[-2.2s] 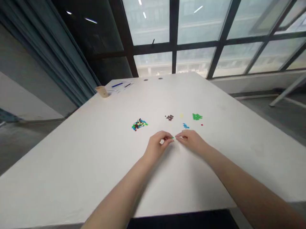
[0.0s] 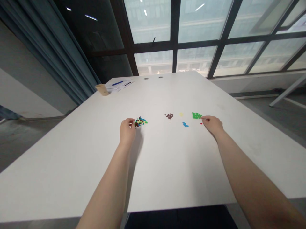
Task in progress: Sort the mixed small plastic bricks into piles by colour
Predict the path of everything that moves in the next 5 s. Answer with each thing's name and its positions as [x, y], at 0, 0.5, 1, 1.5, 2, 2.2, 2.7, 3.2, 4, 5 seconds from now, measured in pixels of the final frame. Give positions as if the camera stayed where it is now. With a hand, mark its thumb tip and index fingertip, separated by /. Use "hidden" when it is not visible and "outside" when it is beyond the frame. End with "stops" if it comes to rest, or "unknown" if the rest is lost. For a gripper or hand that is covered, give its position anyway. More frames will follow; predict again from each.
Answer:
blue brick: hidden hidden hidden [165, 129] [169, 132] [171, 134] [172, 134] [186, 125] hidden hidden
left hand: [134, 124]/[136, 121] [136, 128]/[135, 128] [133, 127]/[134, 126] [166, 130]/[165, 128] [170, 134]/[168, 132] [172, 136]/[169, 134] [172, 136]/[169, 134] [181, 153]/[183, 156] [182, 170]/[183, 171] [147, 122]/[149, 122]
right hand: [204, 120]/[202, 119] [188, 125]/[185, 124] [187, 125]/[184, 125] [177, 134]/[174, 135] [176, 133]/[173, 132] [175, 138]/[174, 134] [176, 134]/[174, 134] [188, 126]/[188, 126] [167, 149]/[169, 152] [174, 150]/[173, 153]

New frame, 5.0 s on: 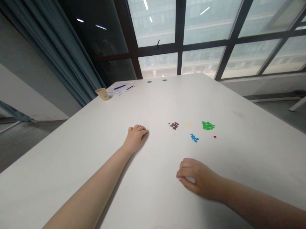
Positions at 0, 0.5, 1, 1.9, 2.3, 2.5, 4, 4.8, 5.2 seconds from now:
long green brick: hidden [173, 150] [180, 159] [210, 128] [211, 129] [210, 128] hidden hidden hidden
green brick: hidden hidden hidden hidden hidden hidden hidden [159, 138] [177, 154]
left hand: [148, 134]/[150, 134] [171, 148]/[172, 148] [177, 161]/[176, 159] [178, 169]/[181, 173] [178, 170]/[181, 173] [178, 169]/[181, 173] [142, 133]/[145, 134] [159, 137]/[161, 137] [176, 154]/[176, 153]
right hand: [182, 179]/[180, 184] [183, 170]/[181, 175] [184, 163]/[183, 161] [212, 129]/[212, 129] [213, 131]/[213, 131] [212, 129]/[213, 129] [189, 161]/[195, 167] [189, 161]/[194, 166] [191, 158]/[189, 154]

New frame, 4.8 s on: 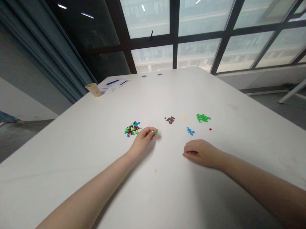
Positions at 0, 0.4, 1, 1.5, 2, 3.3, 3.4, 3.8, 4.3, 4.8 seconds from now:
green brick: [155, 133] [173, 147] [180, 156] [194, 125] [206, 122] hidden hidden hidden hidden hidden
small pale yellow brick: [155, 170] [155, 170] [155, 170] [155, 170] [155, 170] [170, 153] [168, 149] [167, 144] [165, 138] [162, 139]
left hand: [154, 131]/[157, 132] [172, 147]/[172, 146] [179, 157]/[178, 155] [177, 180]/[179, 186] [151, 165]/[154, 162] [171, 154]/[168, 155] [170, 151]/[167, 150] [169, 146]/[170, 144] [162, 139]/[163, 139] [161, 137]/[162, 139]
right hand: [185, 154]/[191, 158] [187, 150]/[185, 147] [185, 157]/[182, 155] [197, 127]/[197, 127] [208, 123]/[209, 123] [191, 137]/[193, 141] [191, 137]/[193, 141] stops

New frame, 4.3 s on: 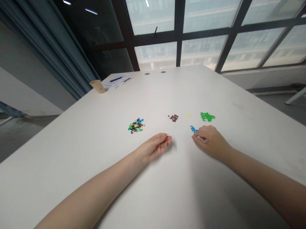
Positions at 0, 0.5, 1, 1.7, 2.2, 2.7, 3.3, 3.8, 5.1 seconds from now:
small pale yellow brick: [168, 135] [166, 136] [166, 138] [178, 152] [189, 123] [191, 117] hidden hidden hidden
small pale yellow brick: [147, 128] [147, 128] [147, 128] [147, 128] [147, 128] [147, 128] hidden hidden [175, 143]
left hand: [165, 136]/[166, 136] [164, 134]/[166, 136] [165, 135]/[167, 139] [177, 147]/[175, 150] [175, 142]/[174, 147] [175, 144]/[175, 149] [146, 129]/[145, 129] [158, 131]/[158, 131] [171, 145]/[172, 144]
right hand: [193, 137]/[196, 141] [193, 137]/[195, 141] [193, 137]/[195, 141] [181, 151]/[177, 149] [190, 126]/[189, 127] [193, 117]/[194, 121] [183, 154]/[185, 161] [183, 152]/[185, 157] [182, 148]/[182, 150]

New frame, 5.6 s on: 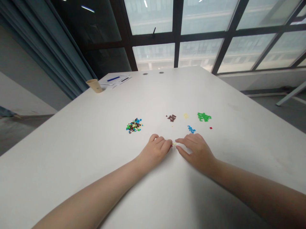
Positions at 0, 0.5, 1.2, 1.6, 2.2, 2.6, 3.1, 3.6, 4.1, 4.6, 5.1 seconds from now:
small pale yellow brick: [174, 146] [184, 127] [189, 118] hidden hidden hidden hidden hidden hidden hidden hidden
small blue brick: hidden hidden hidden hidden hidden [169, 139] [170, 143] [174, 148] [196, 124] [193, 127] [193, 128]
left hand: [169, 146]/[171, 146] [170, 146]/[166, 145] [165, 145]/[165, 144] [139, 126]/[144, 125] [148, 126]/[150, 126] [169, 140]/[169, 140] [170, 142]/[171, 146] [173, 147]/[174, 153] [174, 149]/[176, 148] [173, 148]/[176, 148] [172, 144]/[175, 147]
right hand: [178, 146]/[176, 143] [187, 128]/[185, 129] [192, 118]/[191, 120] [172, 165]/[176, 171] [173, 164]/[177, 169] [172, 163]/[176, 168] [178, 151]/[179, 153] [175, 150]/[174, 150] [197, 125]/[195, 125] [196, 126]/[194, 128] [198, 125]/[193, 128]

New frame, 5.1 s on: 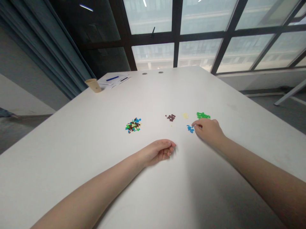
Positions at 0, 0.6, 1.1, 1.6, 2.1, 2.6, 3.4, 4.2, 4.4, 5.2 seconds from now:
tiny yellow brick: hidden hidden hidden hidden [169, 140] [170, 144] [173, 149] [188, 116] [186, 117] hidden
left hand: [171, 143]/[174, 147] [172, 144]/[174, 146] [149, 125]/[150, 123] [145, 125]/[146, 126] [167, 141]/[170, 142] [170, 144]/[170, 144] [173, 149]/[171, 146] [167, 147]/[173, 144] [162, 139]/[166, 136] [141, 125]/[142, 126]
right hand: [197, 125]/[193, 127] [199, 128]/[195, 131] [190, 140]/[192, 145] [187, 156]/[185, 157] [187, 156]/[184, 157] [186, 155]/[184, 157] [177, 149]/[175, 152] [190, 116]/[189, 117] [195, 114]/[191, 115] [187, 156]/[187, 161]

